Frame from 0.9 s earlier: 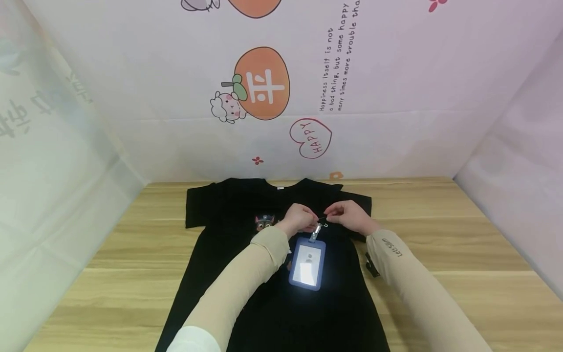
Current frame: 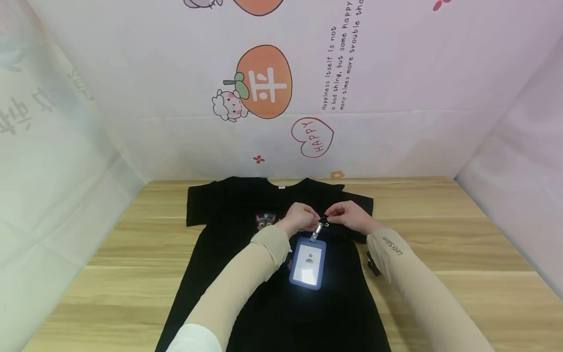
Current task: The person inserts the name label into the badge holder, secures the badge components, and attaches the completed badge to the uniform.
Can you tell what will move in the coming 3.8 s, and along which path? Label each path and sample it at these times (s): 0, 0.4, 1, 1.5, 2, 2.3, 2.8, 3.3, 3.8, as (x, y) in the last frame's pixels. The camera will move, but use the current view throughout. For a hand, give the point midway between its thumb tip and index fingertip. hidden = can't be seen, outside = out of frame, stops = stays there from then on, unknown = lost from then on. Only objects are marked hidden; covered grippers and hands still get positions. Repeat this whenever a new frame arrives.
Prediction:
blue ID badge holder with clip and pin: (308, 264) (306, 262) (306, 260) (309, 259) (311, 258) (310, 259) (310, 260) (314, 258) (320, 260)

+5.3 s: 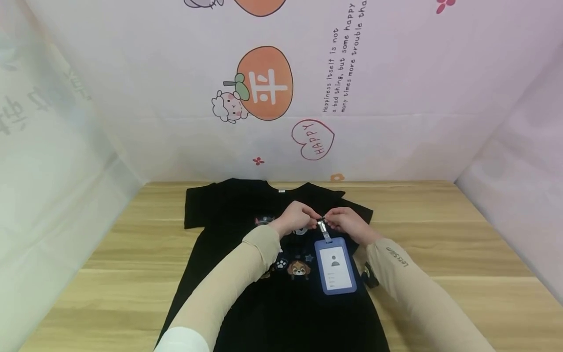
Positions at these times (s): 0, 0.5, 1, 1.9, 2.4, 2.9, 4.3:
left hand: (323, 221) (324, 221) (316, 216) (271, 214) (269, 234) (273, 247) unknown
right hand: (331, 219) (333, 221) (332, 224) (343, 226) (342, 229) (342, 230) (358, 223)

